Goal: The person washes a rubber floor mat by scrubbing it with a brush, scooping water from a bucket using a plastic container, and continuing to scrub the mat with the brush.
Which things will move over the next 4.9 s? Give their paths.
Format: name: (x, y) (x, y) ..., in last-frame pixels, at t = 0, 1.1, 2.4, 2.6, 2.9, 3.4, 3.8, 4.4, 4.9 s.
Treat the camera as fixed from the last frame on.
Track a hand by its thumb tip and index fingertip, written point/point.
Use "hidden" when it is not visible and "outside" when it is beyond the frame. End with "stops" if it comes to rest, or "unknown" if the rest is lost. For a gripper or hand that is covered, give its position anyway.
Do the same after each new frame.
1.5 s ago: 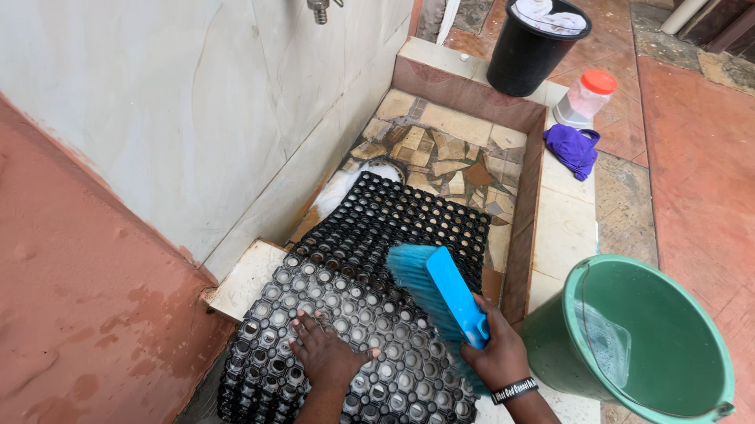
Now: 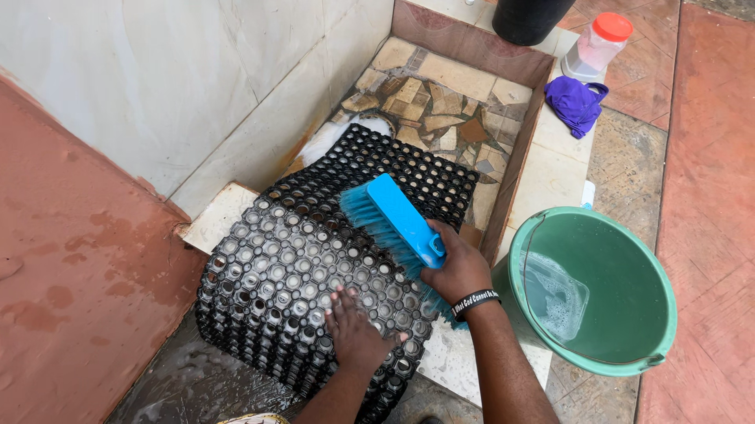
blue scrub brush: (407, 239) (393, 263) (401, 270) (369, 278) (394, 264) (389, 262) (400, 268) (373, 268) (362, 276)
right hand: (426, 276)/(431, 221) (409, 275)/(412, 261) (417, 283)/(417, 264) (389, 294)/(389, 277) (414, 276)/(415, 263) (407, 277)/(408, 263) (415, 282)/(416, 269) (388, 283)/(390, 267) (382, 284)/(384, 271)

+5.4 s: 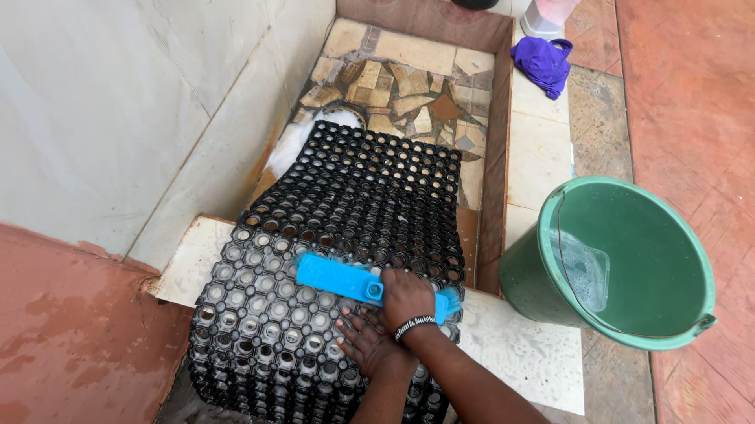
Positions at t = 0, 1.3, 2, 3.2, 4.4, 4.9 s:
blue scrub brush: (372, 289) (445, 227) (420, 241) (413, 238) (330, 259) (308, 257)
black perforated rubber mat: (339, 271) (339, 271) (334, 275) (337, 277) (316, 262) (316, 262)
left hand: (422, 334)/(363, 308) (419, 344)/(390, 297) (416, 343)/(380, 294) (406, 349)/(379, 310) (367, 309)/(303, 287) (369, 303)/(308, 278)
right hand: (387, 293)/(393, 278) (462, 272)/(482, 241) (450, 281)/(459, 240) (443, 279)/(451, 235) (351, 282)/(346, 244) (325, 272)/(325, 246)

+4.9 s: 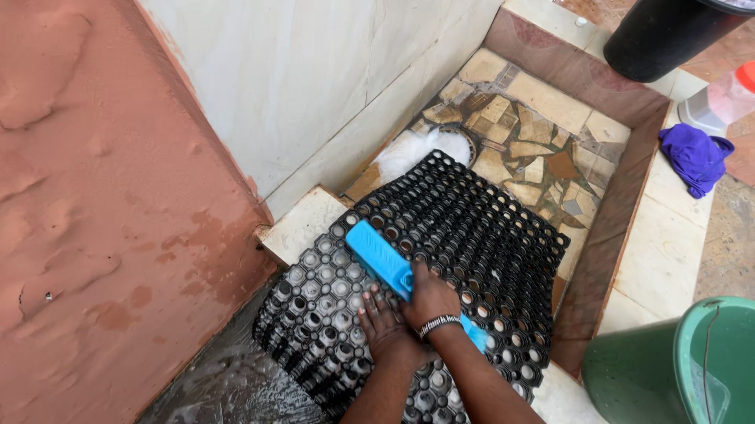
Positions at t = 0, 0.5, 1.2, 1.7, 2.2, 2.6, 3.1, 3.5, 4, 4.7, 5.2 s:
blue scrub brush: (403, 278) (407, 299) (411, 270) (397, 271) (401, 282) (401, 280) (407, 285) (407, 278) (418, 290) (407, 272) (409, 277)
left hand: (445, 346)/(393, 296) (446, 346)/(401, 291) (444, 356)/(393, 301) (448, 338)/(398, 291) (447, 353)/(396, 297) (452, 348)/(402, 294) (446, 357)/(396, 293) (447, 363)/(395, 299) stops
right hand: (414, 298)/(423, 274) (424, 320)/(428, 294) (426, 289)/(429, 269) (413, 287)/(420, 266) (411, 308)/(418, 281) (412, 293)/(416, 272) (423, 307)/(425, 277) (419, 305)/(424, 273) (433, 314)/(437, 280) (426, 298)/(433, 275) (422, 298)/(430, 270)

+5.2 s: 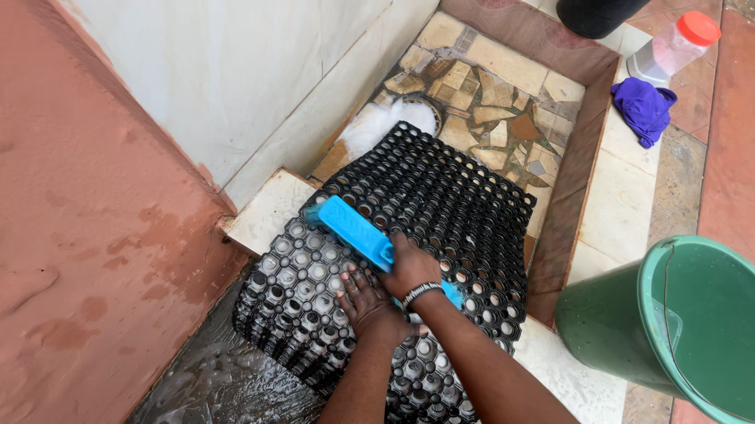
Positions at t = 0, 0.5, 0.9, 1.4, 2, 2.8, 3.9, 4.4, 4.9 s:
blue scrub brush: (380, 249) (387, 250) (426, 261) (414, 272) (445, 303) (409, 285) (453, 298) (433, 315) (417, 325)
left hand: (424, 331)/(370, 272) (427, 329)/(367, 273) (424, 329)/(367, 273) (423, 332)/(368, 286) (424, 329)/(370, 282) (408, 341)/(344, 278) (419, 339)/(359, 281) (418, 313)/(433, 271) (407, 313)/(413, 308)
right hand: (394, 269)/(401, 240) (406, 274)/(410, 242) (439, 291)/(446, 258) (429, 300)/(436, 275) (454, 326)/(460, 294) (419, 303)/(425, 283) (464, 328)/(470, 295) (466, 357)/(466, 323) (462, 358)/(458, 332)

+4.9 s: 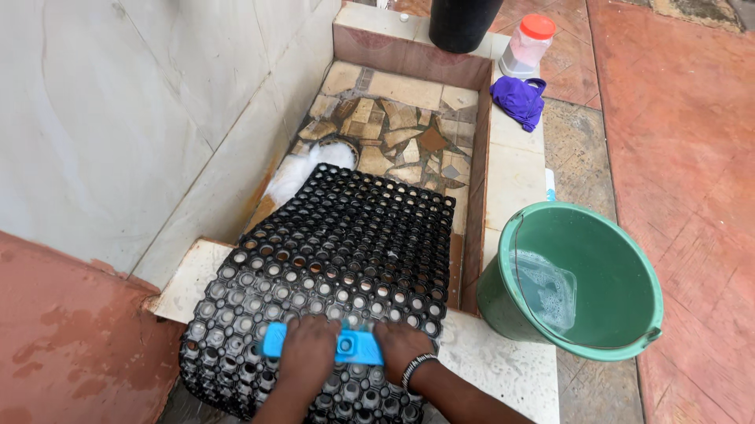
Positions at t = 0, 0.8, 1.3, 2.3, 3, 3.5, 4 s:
blue scrub brush: (342, 345) (364, 328) (337, 322) (326, 319) (346, 310) (337, 319) (322, 333)
left hand: (329, 338)/(335, 330) (356, 312)/(357, 309) (319, 308)/(323, 302) (306, 320)/(317, 310) (337, 322)/(332, 299) (334, 317)/(331, 303) (326, 343)/(310, 322)
right hand: (392, 360)/(383, 337) (397, 360)/(405, 335) (378, 349)/(382, 324) (371, 338)/(372, 319) (386, 323)/(383, 304) (378, 335)/(380, 315) (373, 340)/(370, 327)

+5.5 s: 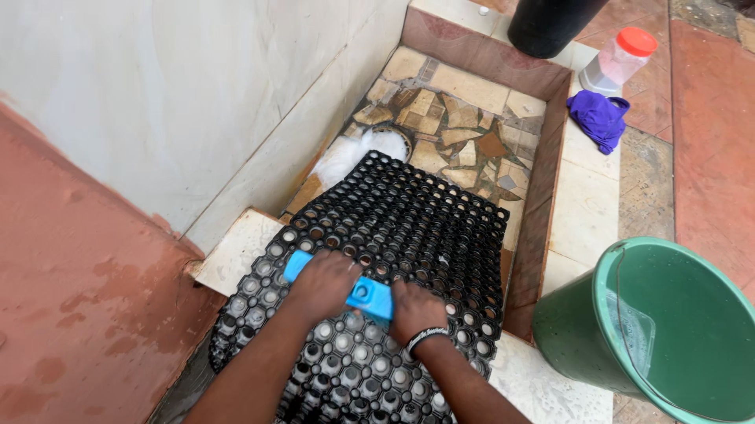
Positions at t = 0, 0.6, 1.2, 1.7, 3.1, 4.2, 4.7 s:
blue scrub brush: (359, 294) (369, 296) (355, 308) (381, 286) (348, 286) (366, 273) (369, 282)
left hand: (354, 312)/(350, 281) (365, 315)/(360, 284) (356, 330)/(350, 294) (373, 311)/(374, 270) (400, 351)/(332, 303) (399, 348)/(329, 304) (381, 337)/(313, 283)
right hand: (402, 308)/(401, 298) (412, 315)/(411, 302) (402, 325)/(401, 313) (418, 311)/(417, 295) (357, 306)/(336, 264) (377, 289)/(352, 249) (378, 306)/(353, 259)

